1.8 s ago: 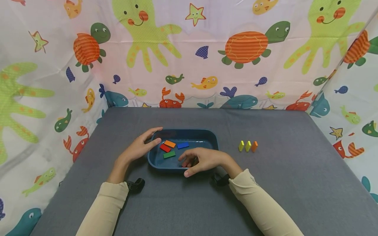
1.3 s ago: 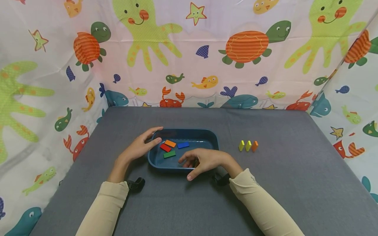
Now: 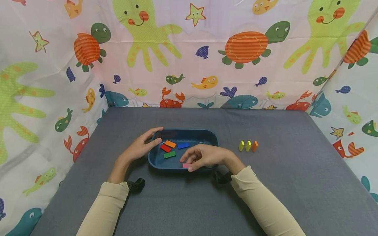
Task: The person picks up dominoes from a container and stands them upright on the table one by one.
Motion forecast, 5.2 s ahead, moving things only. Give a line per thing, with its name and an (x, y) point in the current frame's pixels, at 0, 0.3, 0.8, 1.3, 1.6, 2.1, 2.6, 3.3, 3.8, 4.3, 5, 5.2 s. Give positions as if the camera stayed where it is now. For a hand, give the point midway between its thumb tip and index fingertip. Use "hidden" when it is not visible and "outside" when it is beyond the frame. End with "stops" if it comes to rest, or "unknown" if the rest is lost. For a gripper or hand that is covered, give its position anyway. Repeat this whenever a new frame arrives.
pink domino: (187, 166) (187, 166) (187, 167) (189, 166) (191, 165) (216, 145) (256, 133) (264, 143) (262, 146) stops
right hand: (187, 165) (187, 161) (188, 163) (189, 164) (191, 163) (216, 146) (254, 132) (262, 142) (260, 146) (260, 143) (247, 130) (229, 131)

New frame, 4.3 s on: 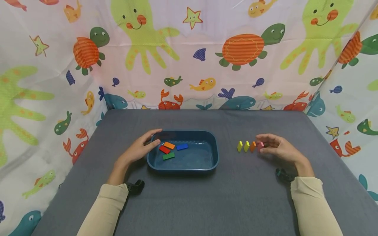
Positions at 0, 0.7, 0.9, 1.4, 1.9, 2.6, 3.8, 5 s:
blue domino: (182, 146) (182, 146) (182, 146) (182, 146) (182, 146) (181, 152) hidden (183, 167)
right hand: (258, 144) (245, 130) (227, 132) (190, 146) (178, 150) (181, 151) (180, 167) (183, 164)

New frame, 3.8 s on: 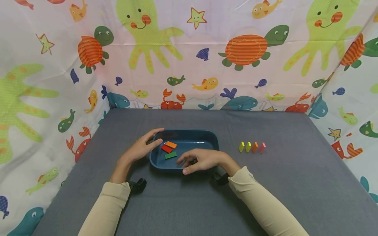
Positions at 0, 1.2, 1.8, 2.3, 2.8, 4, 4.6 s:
blue domino: hidden (185, 167) (190, 161) (207, 144) (249, 131) (268, 146) (268, 147)
right hand: (182, 167) (185, 164) (190, 161) (208, 146) (248, 130) (267, 145) (267, 147)

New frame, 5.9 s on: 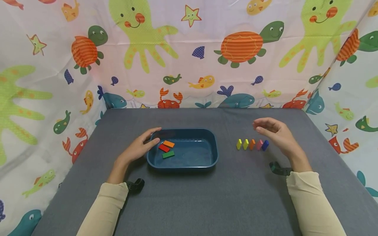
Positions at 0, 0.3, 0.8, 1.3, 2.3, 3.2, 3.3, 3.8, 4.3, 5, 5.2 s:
green domino: (168, 154) (168, 154) (168, 154) (168, 154) (170, 165) (171, 164) (171, 164) (171, 164) (171, 165) (173, 164) (177, 162)
right hand: (255, 126) (231, 129) (193, 141) (177, 151) (170, 159) (170, 162) (170, 162) (172, 162) (174, 161) (176, 162) (179, 161)

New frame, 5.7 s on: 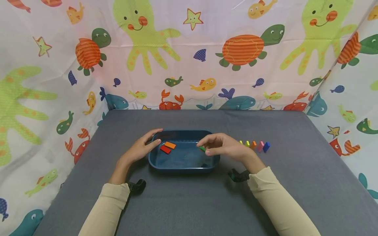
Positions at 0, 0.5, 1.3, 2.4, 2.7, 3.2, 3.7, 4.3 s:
green domino: (203, 149) (239, 132) (279, 138) (272, 147) stops
right hand: (203, 149) (238, 132) (277, 137) (271, 145) (271, 143) (260, 127) (204, 133) (174, 142)

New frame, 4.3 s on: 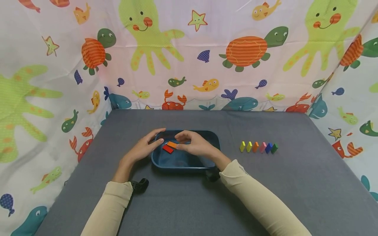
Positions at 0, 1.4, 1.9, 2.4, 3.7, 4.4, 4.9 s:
red domino: (168, 149) (164, 159) hidden hidden hidden (179, 165) (184, 160)
orange domino: (172, 145) (167, 155) (169, 164) (176, 167) stops
right hand: (177, 142) (167, 154) (170, 161) (178, 159) (179, 163) (180, 163) (184, 161)

